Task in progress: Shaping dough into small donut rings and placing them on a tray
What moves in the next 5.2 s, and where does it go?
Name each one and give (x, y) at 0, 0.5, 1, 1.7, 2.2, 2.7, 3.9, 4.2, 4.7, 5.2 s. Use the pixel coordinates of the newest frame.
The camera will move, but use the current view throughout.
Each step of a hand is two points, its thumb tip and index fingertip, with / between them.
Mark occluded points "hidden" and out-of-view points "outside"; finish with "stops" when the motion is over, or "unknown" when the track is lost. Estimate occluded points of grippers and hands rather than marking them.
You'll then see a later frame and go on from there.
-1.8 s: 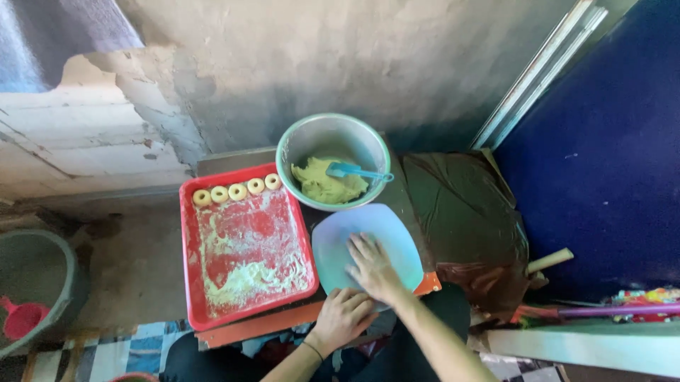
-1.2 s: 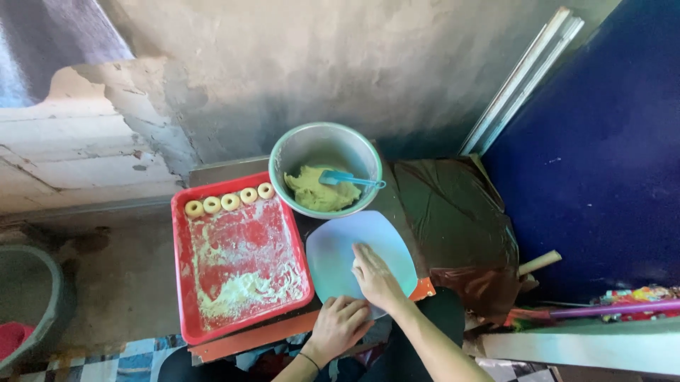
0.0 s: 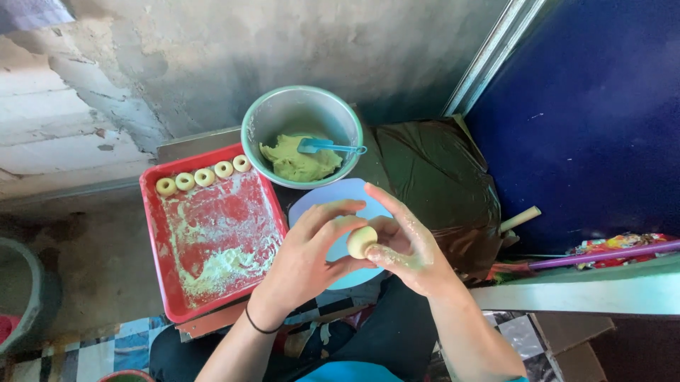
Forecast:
small pale yellow dough piece: (362, 242) (357, 254) (358, 253) (350, 251) (341, 253) (342, 256) (336, 240) (283, 237) (227, 216) (252, 199)
left hand: (377, 256)/(367, 219) (387, 262)/(379, 232) (384, 255)/(387, 236) (377, 259)/(367, 241) (370, 248)/(365, 236) (362, 251)/(364, 237) (325, 253)/(322, 236) (284, 239)/(280, 227) (224, 218)/(224, 210) (247, 200)/(246, 186)
right hand: (367, 255)/(369, 189) (356, 267)/(364, 188) (359, 267)/(379, 183) (349, 269)/(374, 189) (338, 265)/(361, 183) (345, 264)/(348, 197) (334, 252)/(336, 227) (305, 248)/(295, 228) (248, 263)/(249, 253) (236, 260)/(252, 258)

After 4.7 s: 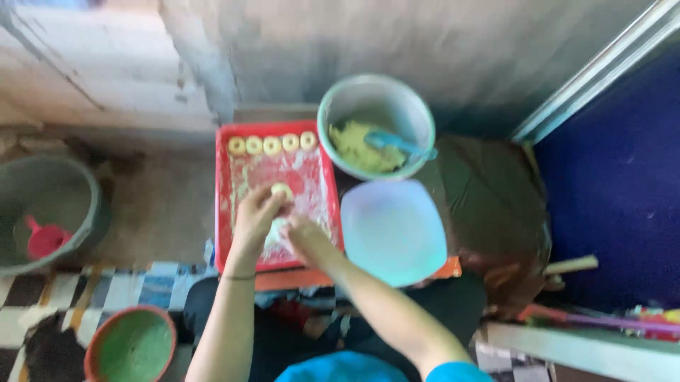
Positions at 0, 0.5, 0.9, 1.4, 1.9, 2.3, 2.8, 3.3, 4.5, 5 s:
small pale yellow dough piece: (282, 192) (314, 181) (349, 174) (399, 199) (402, 206) (414, 214) (411, 220) (424, 220) (408, 225) (407, 226)
left hand: (280, 193)/(279, 186) (312, 182)/(310, 167) (349, 180)/(345, 161) (398, 207)/(392, 188) (401, 210)/(399, 196) (397, 220)/(398, 202) (383, 217)/(386, 206) (421, 233)/(416, 219) (401, 229)/(407, 236) (398, 226)/(401, 243)
right hand: (284, 241)/(285, 232) (273, 236)/(287, 238) (379, 193)/(380, 191) (409, 201)/(406, 199) (425, 214)/(422, 203) (410, 219)/(410, 215) (406, 230)/(406, 222) (423, 230)/(423, 217) (412, 233)/(412, 213) (412, 234)/(406, 216)

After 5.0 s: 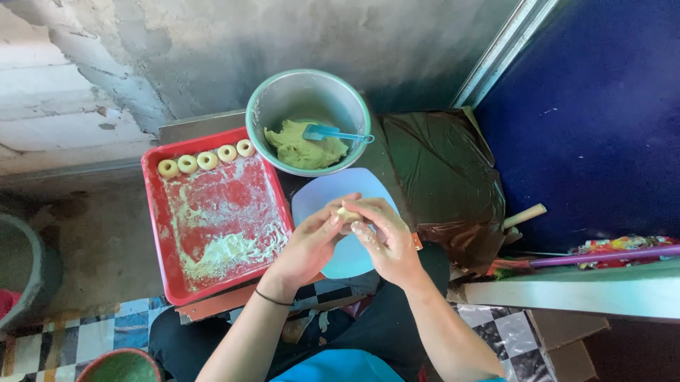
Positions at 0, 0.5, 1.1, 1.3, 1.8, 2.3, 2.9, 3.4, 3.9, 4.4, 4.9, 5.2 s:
small pale yellow dough piece: (348, 215) (354, 231) (354, 226) (355, 230) (352, 237) (347, 236) (347, 234) (346, 229) (346, 229) (351, 237) (344, 234) (345, 237)
left hand: (338, 218)/(346, 234) (341, 224)/(346, 243) (353, 230)/(364, 238) (341, 225)/(369, 234) (332, 225)/(367, 214) (330, 233)/(358, 241) (333, 224)/(358, 236) (332, 229)/(351, 249) (331, 225)/(353, 242) (331, 226)/(348, 249) (330, 231)/(350, 250) (333, 233)/(348, 253)
right hand: (355, 223)/(346, 205) (362, 230)/(352, 215) (364, 234)/(358, 217) (361, 231)/(356, 213) (367, 233)/(354, 220) (365, 229)/(350, 212) (363, 230)/(346, 214) (360, 233)/(347, 216) stops

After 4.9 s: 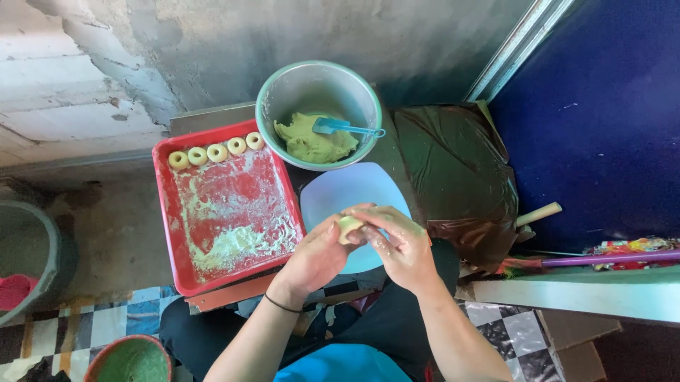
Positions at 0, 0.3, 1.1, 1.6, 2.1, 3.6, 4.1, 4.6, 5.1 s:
small pale yellow dough piece: (350, 228) (351, 231) (355, 226) (355, 228) (353, 232) (439, 217) (356, 223) (356, 227) (336, 228)
left hand: (336, 225)/(355, 244) (338, 226)/(353, 247) (343, 222)/(353, 244) (343, 226)/(353, 251) (336, 223)/(339, 255) (341, 246)/(342, 238) (338, 237)/(341, 229) (355, 230)/(354, 223) (335, 232)/(336, 211)
right hand: (369, 228)/(355, 212) (364, 227)/(352, 209) (365, 227)/(353, 209) (366, 230)/(355, 214) (365, 232)/(359, 214) (407, 224)/(411, 213) (363, 225)/(359, 223) (358, 236)/(360, 225) (351, 242)/(348, 226)

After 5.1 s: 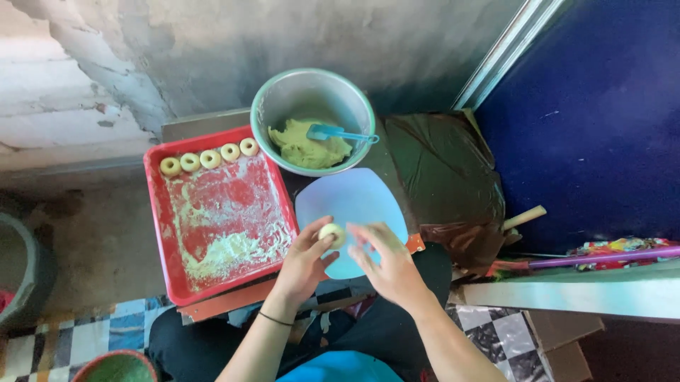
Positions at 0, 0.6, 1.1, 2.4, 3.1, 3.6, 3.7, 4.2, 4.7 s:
small pale yellow dough piece: (331, 235) (336, 233) (369, 257) (385, 236) (369, 228) (339, 227) (340, 232) (332, 230) (333, 243)
left hand: (331, 238)/(331, 218) (330, 222)/(338, 212) (367, 255)/(374, 242) (376, 245)/(378, 219) (354, 222)/(366, 213) (328, 222)/(339, 207) (322, 220)/(341, 213) (319, 225)/(335, 211) (322, 232)/(337, 220)
right hand: (348, 247)/(344, 231) (352, 325)/(344, 328) (367, 264)/(366, 248) (398, 231)/(384, 223) (379, 227)/(375, 217) (351, 233)/(344, 216) (348, 232)/(348, 218) (345, 240)/(339, 220) (336, 249)/(334, 235)

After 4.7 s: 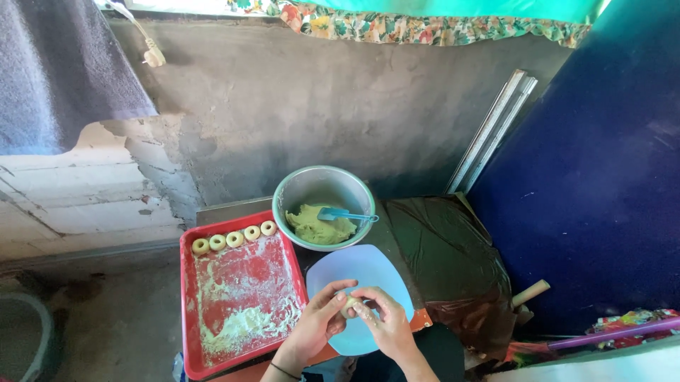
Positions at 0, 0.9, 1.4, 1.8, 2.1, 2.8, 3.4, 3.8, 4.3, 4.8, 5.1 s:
small pale yellow dough piece: (352, 305) (353, 298) (428, 273) (358, 299) (358, 287) (358, 275) (360, 275) (361, 278) (359, 270) (344, 278) (352, 289)
left hand: (342, 294)/(355, 284) (342, 287)/(355, 280) (327, 311)/(340, 305) (334, 342)/(341, 338) (334, 333)/(340, 327) (353, 269)/(363, 277) (364, 283)/(366, 289) (351, 269)/(360, 288) (354, 276)/(362, 278) (343, 274)/(344, 272) (352, 284)/(354, 282)
right hand: (355, 310)/(353, 298) (361, 303)/(357, 289) (416, 278)/(419, 270) (355, 319)/(359, 301) (366, 288)/(359, 286) (373, 273)/(370, 262) (374, 273)/(373, 265) (366, 280)/(364, 268) (355, 292)/(358, 273) (345, 314)/(348, 284) (345, 315)/(345, 304)

